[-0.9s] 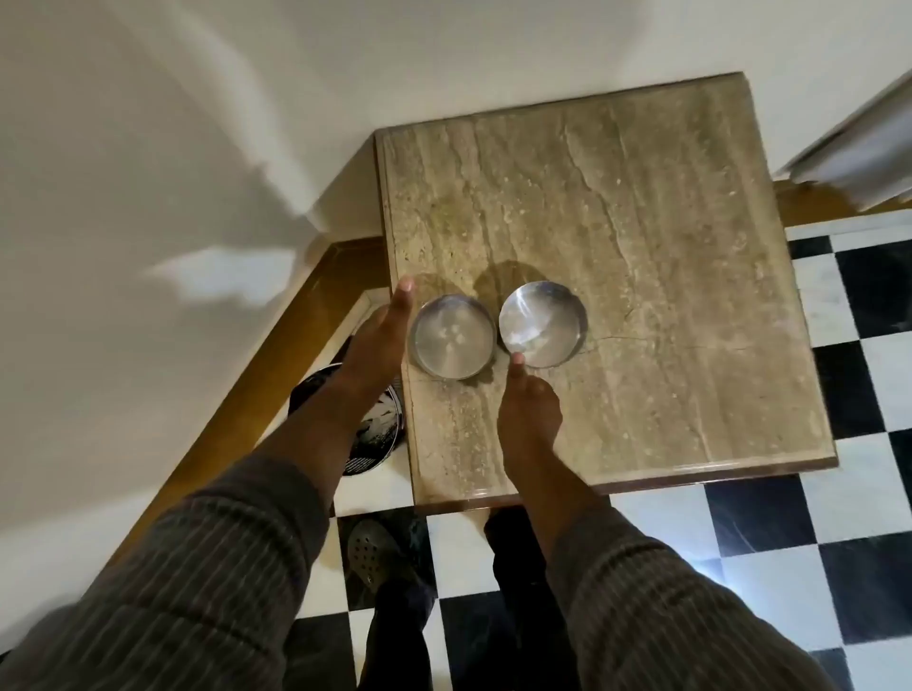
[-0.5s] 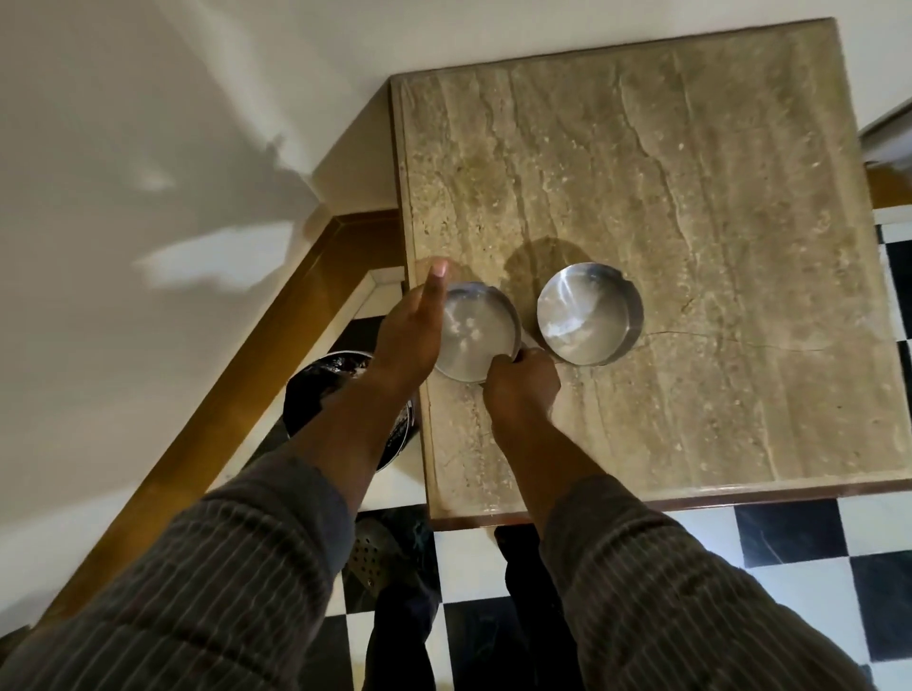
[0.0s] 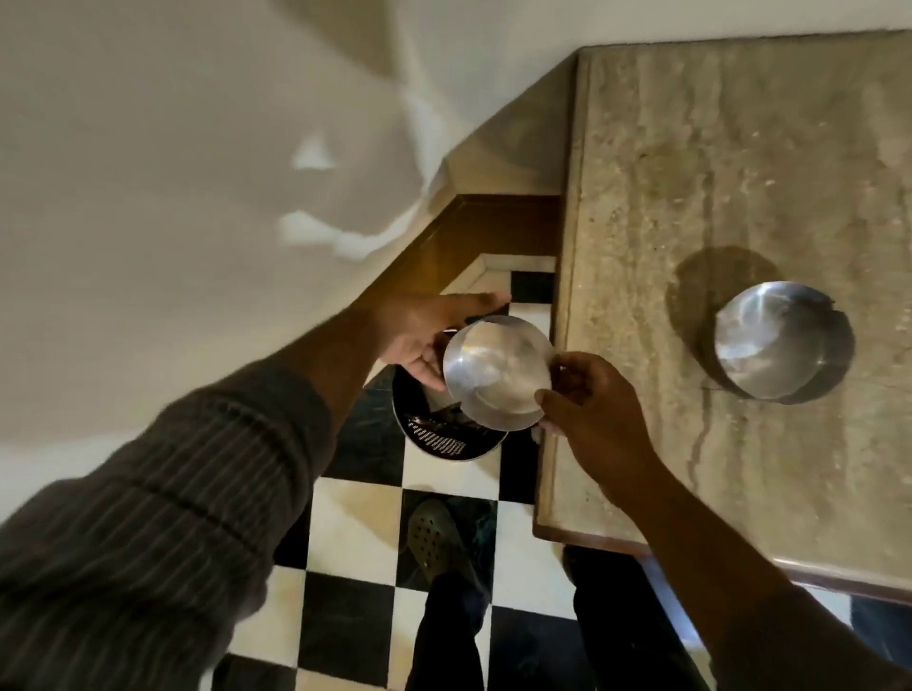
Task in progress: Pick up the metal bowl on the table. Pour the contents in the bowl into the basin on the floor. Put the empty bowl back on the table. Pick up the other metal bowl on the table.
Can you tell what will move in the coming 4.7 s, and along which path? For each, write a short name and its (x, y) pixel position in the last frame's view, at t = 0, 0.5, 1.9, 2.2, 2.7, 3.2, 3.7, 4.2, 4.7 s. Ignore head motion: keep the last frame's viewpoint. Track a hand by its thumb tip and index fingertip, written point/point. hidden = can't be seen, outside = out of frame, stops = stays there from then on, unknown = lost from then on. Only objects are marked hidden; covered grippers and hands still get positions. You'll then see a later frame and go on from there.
round metal bowl: (500, 373) (451, 368) (470, 374) (561, 350) (645, 342) (655, 345) stops
round metal bowl: (782, 342) (782, 342) (782, 342) (782, 342) (782, 342) (788, 345) (786, 344) (501, 340) (430, 382)
left hand: (515, 301)/(483, 341) (454, 418)/(446, 314) (411, 343)/(435, 346) (507, 301)/(531, 311) (615, 285)/(624, 309) (789, 256)/(763, 294) (814, 260)/(782, 299) (473, 269)/(476, 287) (427, 325)/(423, 353)
right hand: (536, 392)/(548, 359) (463, 415)/(484, 328) (513, 385)/(496, 392) (600, 381)/(590, 377) (672, 387)/(660, 374) (848, 388)/(836, 387) (853, 389)/(843, 376) (546, 368)/(535, 359) (444, 398)/(450, 375)

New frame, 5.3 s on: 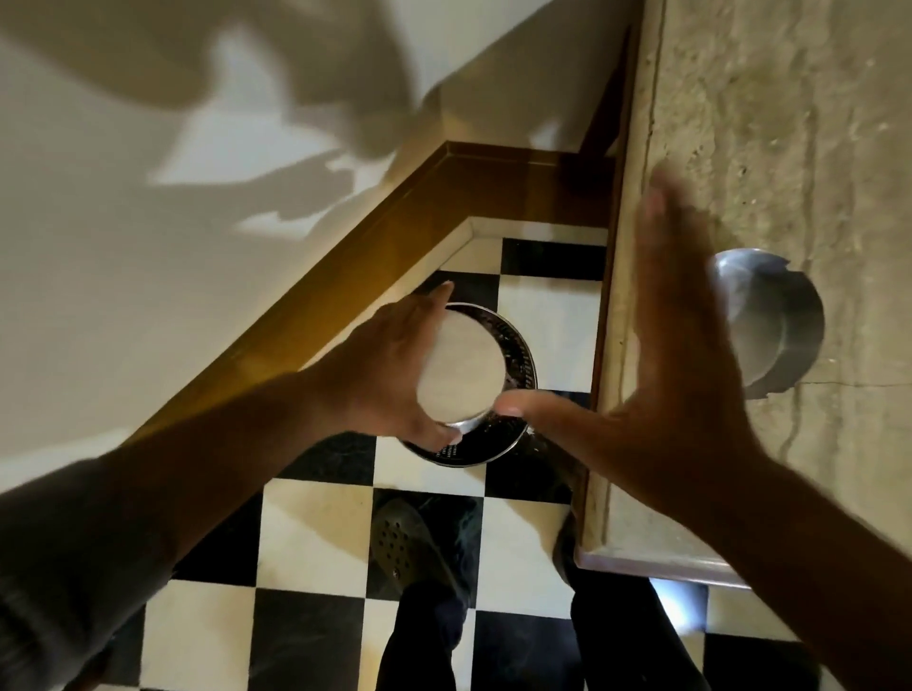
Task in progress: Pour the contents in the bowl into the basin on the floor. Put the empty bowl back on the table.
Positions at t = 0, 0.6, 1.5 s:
round metal bowl: (459, 368) (487, 364) (580, 317)
left hand: (456, 451)/(452, 288) (492, 446)/(467, 286) (504, 171)/(539, 264)
right hand: (504, 382)/(639, 202) (468, 501)/(492, 322) (661, 318)/(640, 317)

